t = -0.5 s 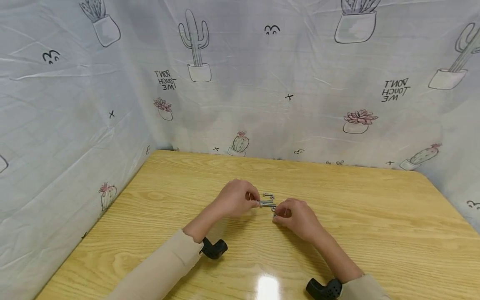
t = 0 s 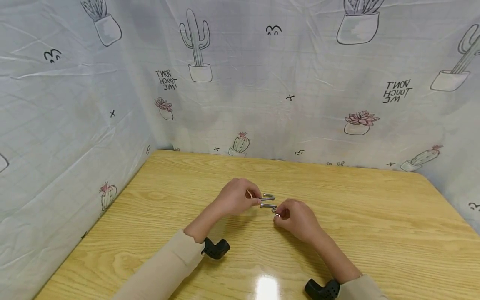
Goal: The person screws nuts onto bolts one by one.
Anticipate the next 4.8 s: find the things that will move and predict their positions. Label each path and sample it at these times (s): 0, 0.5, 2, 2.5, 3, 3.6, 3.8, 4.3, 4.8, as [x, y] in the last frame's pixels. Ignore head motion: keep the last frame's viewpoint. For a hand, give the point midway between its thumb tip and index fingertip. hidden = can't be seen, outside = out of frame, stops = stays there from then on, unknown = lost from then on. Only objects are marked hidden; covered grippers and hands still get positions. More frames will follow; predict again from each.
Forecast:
large silver bolt: [267, 199] [268, 194] [272, 191] [273, 189] [274, 187] [277, 196] [278, 199] [271, 191] [273, 192]
large silver hex nut: [277, 216] [280, 209] [280, 189] [281, 186] [282, 184] [285, 195] [286, 198] [279, 188] [282, 190]
left hand: [259, 203] [261, 201] [265, 198] [266, 195] [267, 193] [270, 200] [271, 203] [264, 197] [266, 197]
right hand: [274, 219] [276, 211] [278, 189] [279, 187] [279, 186] [285, 197] [287, 200] [280, 188] [281, 192]

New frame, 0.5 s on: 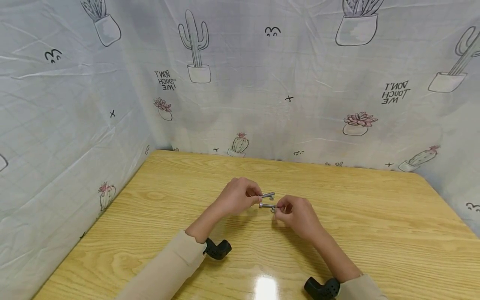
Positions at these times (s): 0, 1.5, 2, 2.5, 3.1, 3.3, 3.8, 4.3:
large silver bolt: [267, 195] [271, 192] [271, 190] [273, 188] [275, 197] [277, 199] [270, 191] [272, 193]
large silver hex nut: [279, 209] [279, 190] [280, 187] [281, 185] [284, 196] [285, 199] [278, 189] [280, 191]
left hand: [260, 201] [264, 198] [265, 195] [266, 194] [269, 201] [269, 204] [263, 198] [265, 198]
right hand: [275, 212] [276, 189] [277, 187] [278, 187] [284, 198] [285, 201] [278, 189] [279, 192]

